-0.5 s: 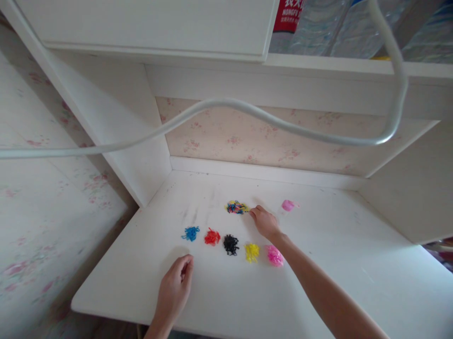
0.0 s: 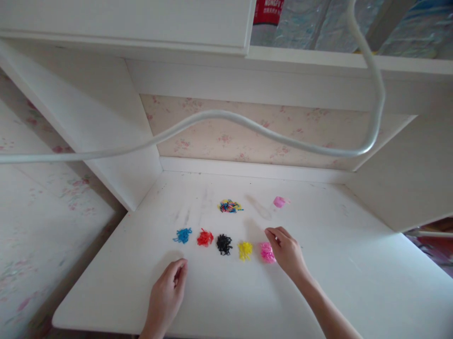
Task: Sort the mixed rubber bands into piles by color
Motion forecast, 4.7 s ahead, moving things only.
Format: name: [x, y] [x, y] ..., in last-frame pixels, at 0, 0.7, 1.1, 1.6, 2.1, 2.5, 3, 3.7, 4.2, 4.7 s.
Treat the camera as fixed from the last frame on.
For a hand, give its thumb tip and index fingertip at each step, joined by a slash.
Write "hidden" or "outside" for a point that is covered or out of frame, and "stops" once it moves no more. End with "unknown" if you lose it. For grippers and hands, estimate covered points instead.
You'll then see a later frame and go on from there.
pink rubber band: hidden hidden hidden hidden hidden [226, 206] [224, 209] [268, 251] hidden hidden
left hand: [185, 269]/[187, 264] [204, 254]/[205, 251] [226, 224]/[226, 228] [230, 214]/[228, 210] [232, 208]/[226, 207] [227, 208]/[225, 209] [224, 210]/[224, 212] [264, 257]/[267, 260] [210, 266]/[211, 264] [183, 276]/[184, 269]
right hand: [268, 232]/[264, 233] [291, 264]/[287, 264] [288, 260]/[285, 262] [288, 260]/[283, 262] [287, 260]/[283, 261] [287, 260]/[282, 261] [287, 259]/[283, 261] [287, 260]/[282, 260] [287, 259]/[283, 260] [245, 222]/[242, 222]

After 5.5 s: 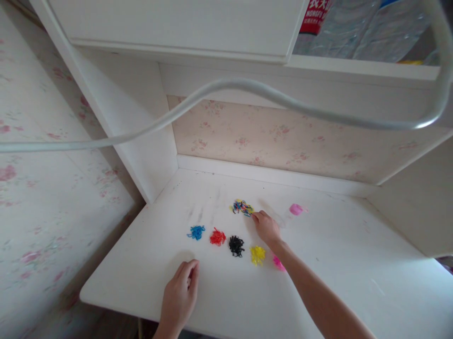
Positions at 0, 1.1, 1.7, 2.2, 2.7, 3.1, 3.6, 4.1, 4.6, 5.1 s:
black rubber band: hidden hidden hidden [236, 210] [238, 243] hidden hidden hidden hidden hidden
black rubber band: hidden hidden hidden hidden hidden hidden hidden hidden [242, 212] [240, 243]
left hand: [198, 270]/[200, 265] [211, 249]/[213, 248] [239, 214]/[234, 215] [236, 213]/[234, 215] [237, 244]/[236, 248] [232, 249]/[231, 251] [194, 272]/[194, 268] stops
right hand: [254, 215]/[252, 217] [273, 268]/[268, 266] [290, 281]/[285, 279] [292, 281]/[285, 279] [291, 283]/[284, 282] [291, 283]/[284, 281] [277, 254]/[271, 256] [239, 214]/[241, 215] [246, 215]/[245, 218] [245, 242]/[242, 247]

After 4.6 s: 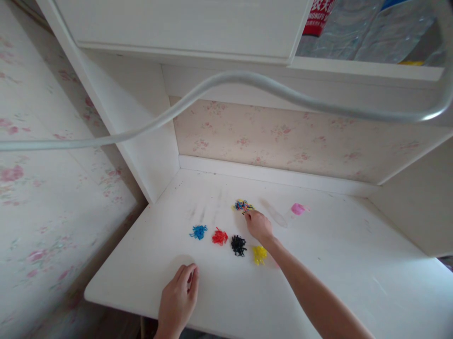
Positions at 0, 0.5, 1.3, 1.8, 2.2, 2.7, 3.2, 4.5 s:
black rubber band: [244, 212] [242, 242] hidden hidden hidden hidden hidden hidden
left hand: [196, 274]/[198, 269] [198, 274]/[199, 271] [200, 274]/[201, 271] [237, 220]/[236, 222] [240, 208]/[237, 207] [239, 204]/[236, 206] [237, 204]/[237, 205] unknown
right hand: [248, 215]/[246, 218] [247, 241]/[245, 247] [258, 244]/[254, 249] [301, 286]/[296, 285] [299, 280]/[293, 282] stops

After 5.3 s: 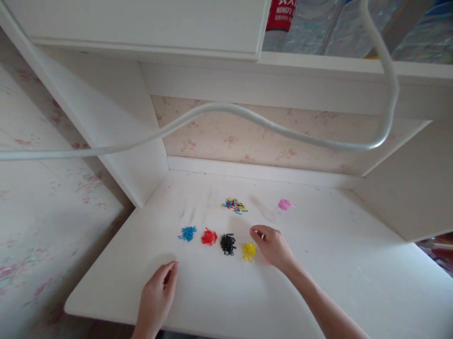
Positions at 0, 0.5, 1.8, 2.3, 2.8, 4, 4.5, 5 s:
black rubber band: hidden hidden hidden [235, 208] [231, 233] hidden hidden hidden
yellow rubber band: hidden hidden hidden hidden hidden [225, 206] [222, 210] [251, 251]
left hand: [180, 268]/[180, 265] [179, 270]/[182, 267] [179, 270]/[183, 269] [180, 271]/[184, 270] [181, 270]/[183, 271] [227, 209]/[222, 210] [222, 211]/[220, 214] [249, 258]/[249, 263]
right hand: [254, 232]/[250, 234] [236, 211]/[234, 212] [234, 211]/[232, 212] [238, 208]/[235, 207] [234, 234]/[234, 238] [282, 273]/[279, 273] stops

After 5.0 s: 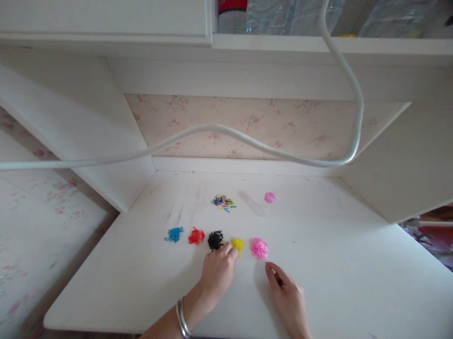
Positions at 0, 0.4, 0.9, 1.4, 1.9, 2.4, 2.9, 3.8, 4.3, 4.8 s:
yellow rubber band: hidden hidden hidden [220, 205] [238, 250] hidden hidden hidden hidden hidden
yellow rubber band: hidden hidden hidden hidden hidden hidden [211, 200] [207, 201] [240, 237] [242, 244]
left hand: [234, 254]/[235, 259] [215, 261]/[217, 261] [168, 281]/[170, 275] [168, 281]/[170, 276] [171, 281]/[173, 277] [188, 250]/[190, 250] [210, 205]/[211, 201] [206, 199]/[205, 203] [241, 233]/[240, 236] [241, 256]/[238, 260]
right hand: [268, 268]/[264, 267] [266, 267]/[264, 267] [226, 217]/[224, 216] [221, 209]/[221, 211] [242, 253]/[238, 252] [265, 277]/[261, 272] stops

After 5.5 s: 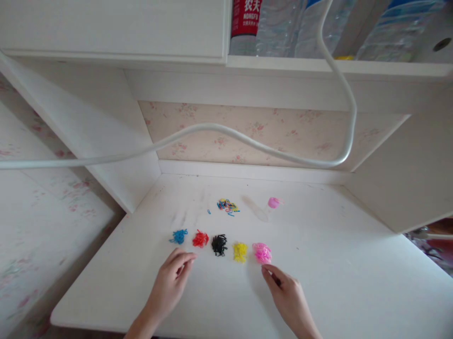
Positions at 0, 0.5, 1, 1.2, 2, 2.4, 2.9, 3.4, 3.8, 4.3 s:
blue rubber band: [209, 212] [209, 212] [209, 212] [209, 212] [209, 212] [209, 212] [209, 212] [193, 222] [177, 233] hidden
yellow rubber band: hidden hidden [236, 210] [239, 210] [243, 256] hidden hidden hidden hidden hidden
left hand: [192, 261]/[198, 257] [168, 273]/[171, 267] [168, 271]/[173, 265] [169, 271]/[173, 265] [172, 272]/[175, 267] [178, 258]/[181, 252] [206, 214]/[209, 211] [190, 216]/[193, 217] [174, 234]/[177, 235] [150, 265]/[151, 263]
right hand: [265, 268]/[260, 270] [237, 212]/[239, 209] [238, 210]/[240, 212] [240, 210]/[242, 212] [247, 261]/[244, 260] [255, 272]/[251, 269] [267, 277]/[263, 277] [266, 275]/[262, 276] [264, 276]/[261, 276] [249, 242]/[246, 243]

